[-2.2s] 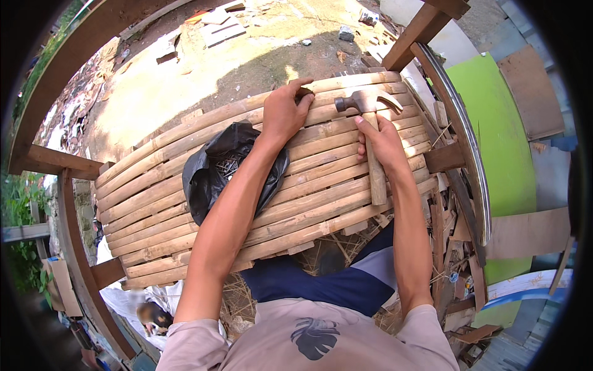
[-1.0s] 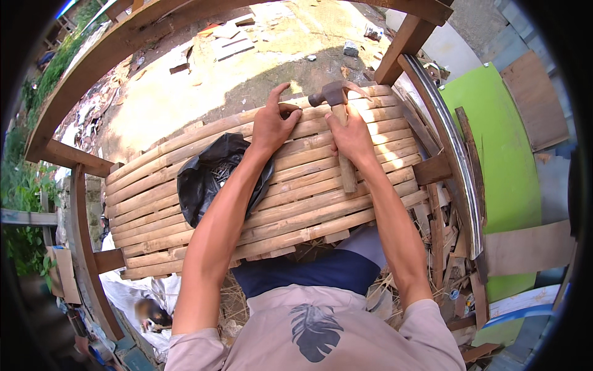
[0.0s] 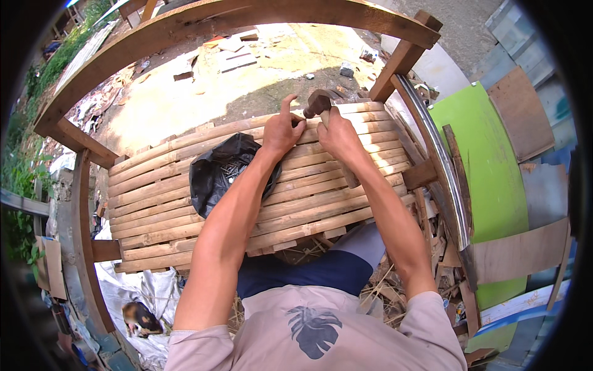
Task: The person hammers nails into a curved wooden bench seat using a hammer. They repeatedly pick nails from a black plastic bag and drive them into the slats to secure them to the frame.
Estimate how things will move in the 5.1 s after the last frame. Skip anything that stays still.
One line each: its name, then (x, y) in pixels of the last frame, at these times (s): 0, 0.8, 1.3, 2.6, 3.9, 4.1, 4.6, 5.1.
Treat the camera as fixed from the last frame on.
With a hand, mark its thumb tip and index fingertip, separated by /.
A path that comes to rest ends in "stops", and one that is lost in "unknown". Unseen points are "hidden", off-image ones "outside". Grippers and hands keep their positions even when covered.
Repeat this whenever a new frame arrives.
claw hammer with wooden handle: (332, 128) (337, 119) (333, 126) (337, 120) (333, 134) (335, 133) (337, 132) (342, 120)
left hand: (304, 123)/(294, 96) (302, 122)/(299, 113) (305, 124)/(302, 120) (296, 129)/(271, 120) stops
right hand: (322, 120)/(333, 112) (329, 114)/(337, 109) (325, 122)/(333, 115) (327, 117)/(338, 108) (326, 130)/(336, 124) (327, 127)/(336, 120) (330, 127)/(340, 119) (330, 120)/(342, 113)

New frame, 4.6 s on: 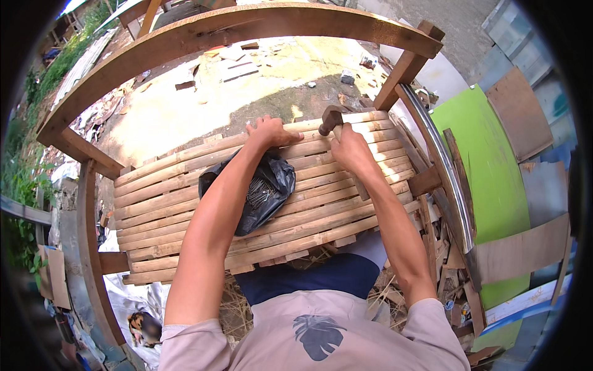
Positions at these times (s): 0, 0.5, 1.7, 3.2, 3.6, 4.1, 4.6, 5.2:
claw hammer with wooden handle: (342, 142) (348, 131) (339, 136) (361, 166) (363, 168) (363, 170) stops
left hand: (304, 139)/(278, 128) (300, 139)/(274, 129) (300, 138)/(280, 126) (312, 153)/(305, 141) (282, 201)/(280, 189) (243, 199)/(240, 192) (237, 204)/(231, 195) (236, 194)/(232, 191)
right hand: (335, 138)/(345, 130) (336, 131)/(347, 124) (332, 138)/(344, 126) (352, 159)/(356, 164) (355, 160)/(359, 165) (353, 166)/(363, 162) stops

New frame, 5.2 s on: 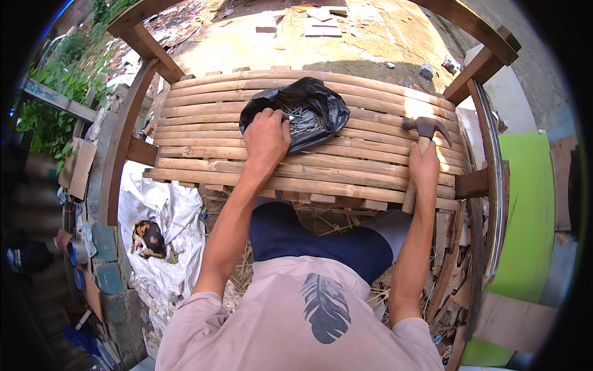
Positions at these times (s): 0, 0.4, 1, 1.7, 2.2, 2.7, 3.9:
small metal nail: (287, 119) (314, 118) (375, 117) (376, 88) (372, 95) stops
left hand: (287, 121)/(284, 118) (313, 119)/(310, 120) (373, 117)/(374, 117) (379, 91)/(374, 87) (375, 98)/(372, 92) (376, 98)/(373, 92) (376, 101)/(373, 98)
right hand: (413, 143)/(423, 145) (413, 143)/(420, 145) (411, 142)/(419, 144) (411, 142)/(413, 147) stops

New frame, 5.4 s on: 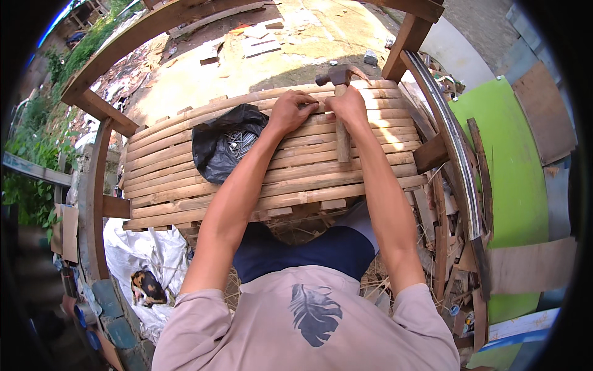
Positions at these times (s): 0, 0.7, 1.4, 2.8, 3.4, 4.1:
claw hammer with wooden handle: (342, 104) (337, 107) (361, 137) (341, 109) (341, 110) (344, 102)
small metal nail: (319, 105) (318, 101) (307, 102) (312, 102) stops
right hand: (325, 102)/(334, 100) (320, 99)/(327, 103) (347, 122)/(352, 126) (329, 100)/(341, 96) (328, 103)/(338, 101) (331, 95)/(343, 93)

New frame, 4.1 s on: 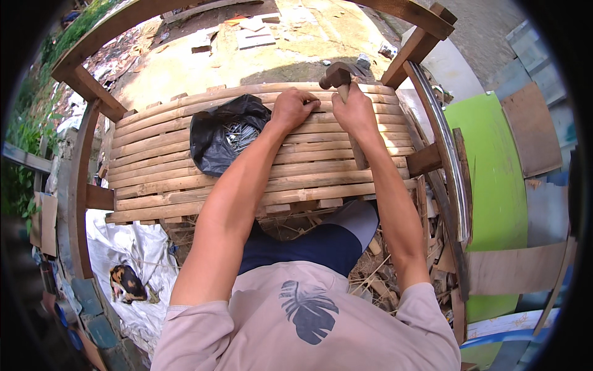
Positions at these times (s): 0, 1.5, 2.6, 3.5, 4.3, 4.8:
claw hammer with wooden handle: (347, 104) (348, 110) (339, 109) (343, 111) (340, 114) (352, 98)
left hand: (318, 104)/(315, 101) (297, 86)/(285, 83) unknown

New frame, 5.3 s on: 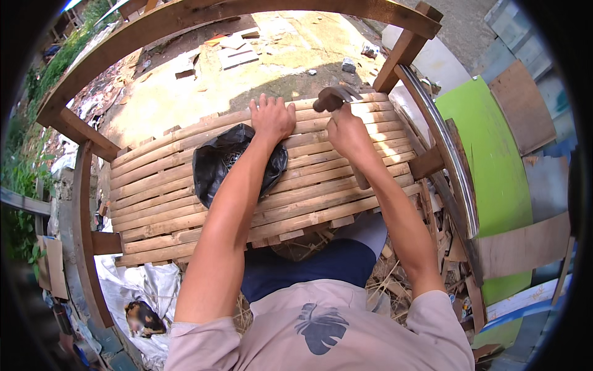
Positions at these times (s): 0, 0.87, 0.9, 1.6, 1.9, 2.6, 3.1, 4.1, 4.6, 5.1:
claw hammer with wooden handle: (343, 126) (341, 126) (339, 130) (351, 152) stops
small metal nail: hidden hidden hidden hidden hidden hidden (229, 168) (300, 125) (311, 123) (308, 129)
left hand: (292, 105)/(278, 101) (288, 108)/(275, 105) (288, 108)/(275, 105) (300, 115)/(280, 95) (280, 123)/(277, 114) (232, 169)/(229, 163) (225, 169)/(222, 166) (300, 130)/(299, 124) (315, 125)/(311, 119) (315, 131)/(311, 123)
right hand: (330, 121)/(339, 115) (335, 128)/(341, 120) (333, 128)/(340, 120) (341, 142)/(346, 148) (341, 143)/(342, 155) (341, 143)/(346, 149) (342, 143)/(345, 154) (347, 143)/(349, 152) (344, 143)/(346, 154) (345, 143)/(345, 159)

